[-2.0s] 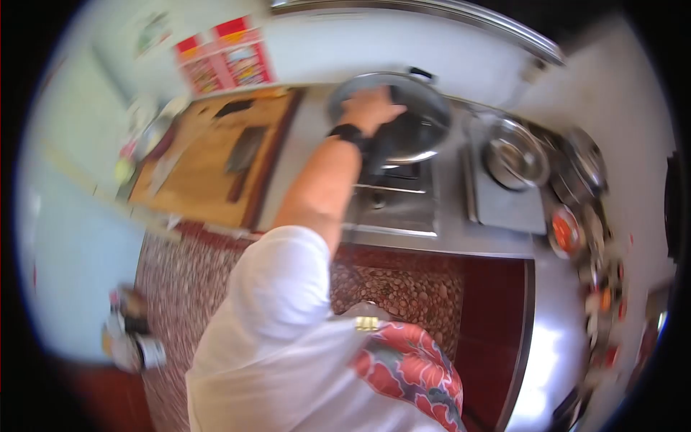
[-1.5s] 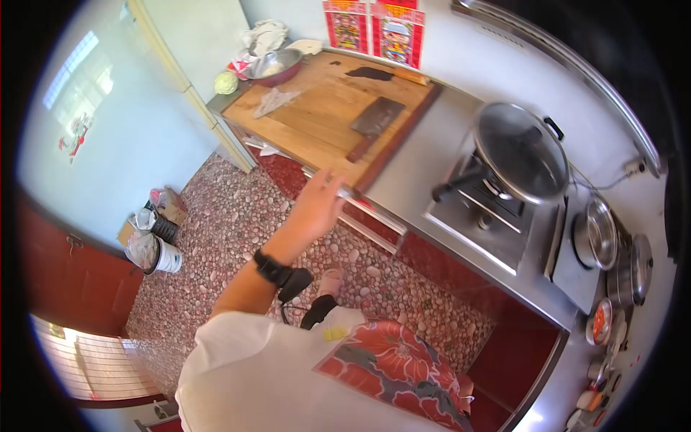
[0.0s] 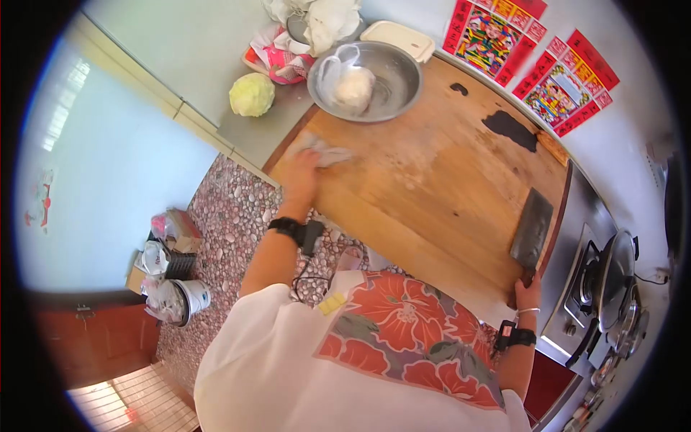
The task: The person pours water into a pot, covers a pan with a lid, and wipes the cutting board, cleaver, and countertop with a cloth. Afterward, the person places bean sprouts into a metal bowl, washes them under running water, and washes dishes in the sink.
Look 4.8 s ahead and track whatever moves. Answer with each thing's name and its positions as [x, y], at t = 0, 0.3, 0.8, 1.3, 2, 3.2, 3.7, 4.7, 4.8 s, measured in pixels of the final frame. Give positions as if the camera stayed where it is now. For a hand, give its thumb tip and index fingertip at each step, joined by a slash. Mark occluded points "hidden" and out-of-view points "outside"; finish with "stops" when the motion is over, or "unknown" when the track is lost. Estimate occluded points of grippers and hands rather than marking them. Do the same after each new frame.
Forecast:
gray dishcloth: [324, 153] [265, 122] [266, 131] [264, 211] outside outside [576, 402] outside [571, 404]
cleaver with wooden handle: [531, 233] [533, 235] [533, 237] [504, 283] outside outside outside outside outside
left hand: [314, 164]/[316, 155] [258, 116]/[263, 107] [254, 144]/[259, 139] [258, 207]/[268, 199] outside outside [568, 409]/[574, 401] [553, 428]/[554, 429] [571, 404]/[576, 402]
right hand: [521, 281]/[536, 268] [521, 281]/[537, 268] [519, 279]/[533, 270] [479, 325]/[484, 319] outside outside outside outside outside

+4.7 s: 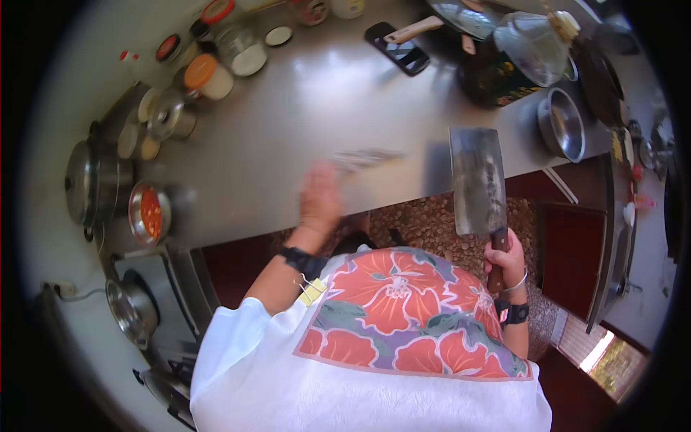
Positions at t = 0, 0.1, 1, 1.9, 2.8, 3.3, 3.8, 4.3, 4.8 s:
gray dishcloth: [356, 162] [260, 185] [394, 179] [535, 135] [607, 134] [593, 115] stops
cleaver with wooden handle: [479, 186] [456, 177] [321, 94] [321, 94] [321, 94] hidden hidden hidden hidden
metal bowl: [563, 125] [563, 125] [563, 125] [564, 125] [623, 184] [613, 159] [606, 152] stops
gray ladle: hidden hidden hidden hidden [613, 112] [613, 112] [612, 111] [603, 93] [603, 92]
left hand: [332, 185]/[332, 166] [259, 200]/[246, 186] [387, 181]/[388, 164] [538, 157]/[539, 145] [605, 143]/[607, 143] [618, 159]/[612, 154] stops
right hand: [491, 252]/[494, 237] [476, 241]/[476, 223] [473, 164]/[465, 162] [586, 147]/[581, 147] [630, 201]/[628, 197] [626, 170]/[623, 168] [625, 136]/[623, 133] [619, 115]/[619, 116] [628, 147]/[626, 147]

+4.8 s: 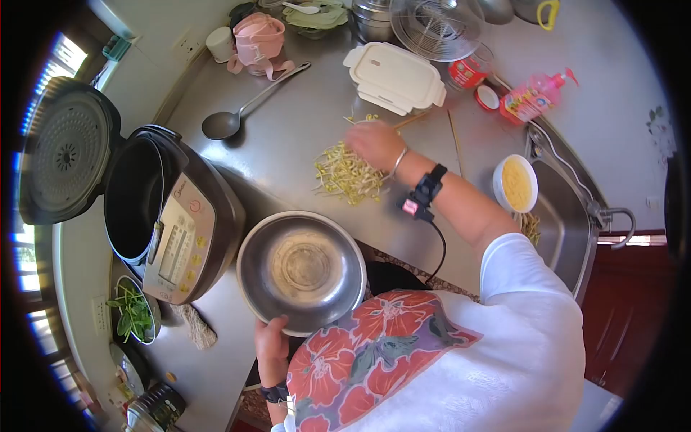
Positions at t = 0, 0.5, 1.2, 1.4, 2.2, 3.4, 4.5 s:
metal bowl: [302, 272] [331, 301] [350, 288] [351, 285] [335, 281] [331, 280] [578, 281]
wooden chopstick: [410, 120] [390, 121] [430, 123] [437, 136] stops
pile of bean sprouts: [351, 171] [351, 171] [351, 171] [351, 171] [342, 227] [330, 276] [563, 279]
left hand: [283, 318]/[276, 300] [307, 340]/[301, 320] [340, 323]/[329, 307] [342, 320]/[330, 304] [328, 306]/[312, 291] [327, 307]/[312, 292] [566, 298]/[560, 290]
right hand: [349, 146]/[355, 142] [403, 131]/[396, 125] [460, 134]/[454, 126] [401, 141]/[398, 126] [351, 225]/[355, 211] [330, 277]/[320, 256] [606, 266]/[612, 255]

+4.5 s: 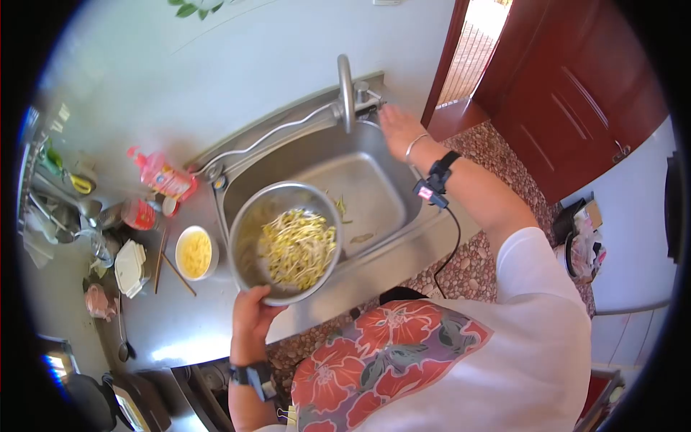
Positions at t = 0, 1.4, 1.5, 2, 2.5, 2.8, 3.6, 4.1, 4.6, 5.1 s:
metal bowl: [286, 243] [361, 173] [361, 173] [354, 173] [356, 174] [357, 175] [348, 173] [367, 165] [364, 179] [364, 192]
pile of bean sprouts: [297, 247] [357, 185] [355, 182] [350, 183] [354, 187] [360, 196] [349, 183] [367, 172] [364, 187] [362, 197]
left hand: [266, 288]/[272, 279] [351, 207]/[344, 193] [345, 205]/[337, 195] [344, 206]/[334, 191] [341, 207]/[332, 192] [342, 207]/[337, 196] [335, 206]/[328, 195] [325, 166]/[320, 156] [332, 164]/[333, 162] [342, 179]/[342, 178]
right hand: [392, 129]/[384, 110] [372, 188]/[351, 171] [376, 202]/[347, 190] [373, 190]/[352, 182] [361, 167]/[352, 156] [376, 200]/[354, 197] [377, 147]/[375, 143] [402, 169]/[398, 171] [399, 180]/[393, 179] [380, 176]/[375, 164]

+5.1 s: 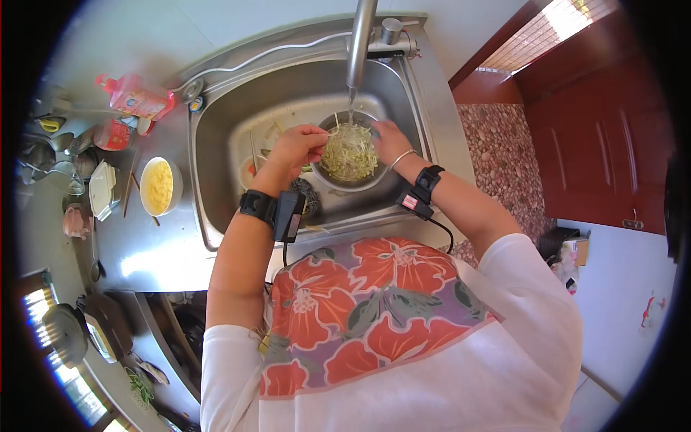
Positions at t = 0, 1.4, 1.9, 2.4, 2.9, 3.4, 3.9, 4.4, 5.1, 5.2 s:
metal bowl: [351, 151] [338, 163] [343, 162] [352, 157] [330, 170] [351, 158] stops
pile of bean sprouts: [349, 153] [335, 154] [338, 154] [347, 153] [323, 166] [348, 153] [341, 165] stops
left hand: [325, 138]/[325, 136] [299, 174]/[298, 173] [305, 170]/[300, 169] [312, 165]/[306, 165] [290, 181]/[290, 184] [310, 166]/[310, 158] [295, 181]/[295, 176] [296, 180]/[295, 176] [316, 228]/[317, 222] [314, 225]/[314, 222]
right hand: [375, 139]/[373, 123] [366, 106]/[358, 104] [365, 111]/[365, 111] [377, 107]/[375, 106] [362, 120]/[356, 110] [368, 145]/[369, 145] [331, 161]/[324, 155] [359, 156]/[359, 157] [340, 155]/[340, 157] [343, 149]/[339, 151]

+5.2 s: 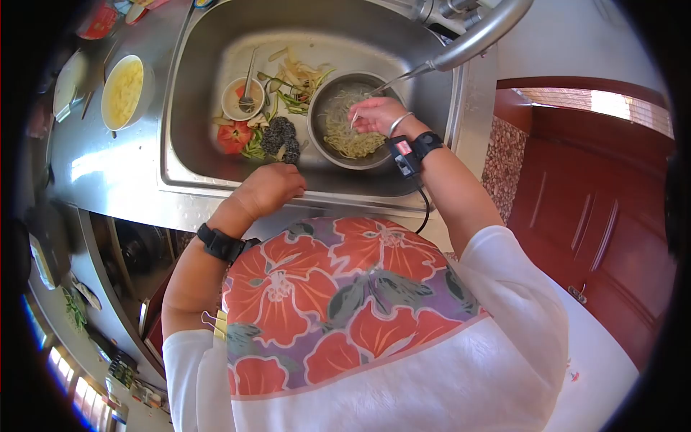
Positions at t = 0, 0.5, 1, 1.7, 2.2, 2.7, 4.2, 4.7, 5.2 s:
metal bowl: [357, 121] [357, 121] [357, 121] [357, 121] [357, 118] [352, 121] [88, 174] stops
pile of bean sprouts: [352, 130] [352, 130] [352, 130] [359, 109] [352, 118] [351, 124] [86, 171] stops
small white bowl: [243, 99] [243, 99] [243, 99] [243, 99] [243, 99] [243, 99] [243, 99] [248, 97] [295, 101]
small metal spoon: [247, 92] [247, 92] [247, 92] [247, 92] [247, 92] [247, 92] [247, 92] [255, 90] [320, 98]
left hand: [298, 192]/[299, 189] [303, 126]/[306, 125] [306, 133]/[307, 126] [347, 130]/[356, 111] [321, 135]/[320, 129] [301, 131]/[301, 128] [97, 207]/[100, 203] [90, 245]/[100, 229] [260, 127]/[264, 111]
right hand: [357, 111]/[351, 110] [369, 114]/[362, 115] [369, 131]/[377, 117] [374, 125]/[369, 118] [384, 126]/[383, 117] [412, 149]/[411, 135] [296, 114]/[299, 110] [268, 98]/[268, 95] [317, 114]/[313, 107]

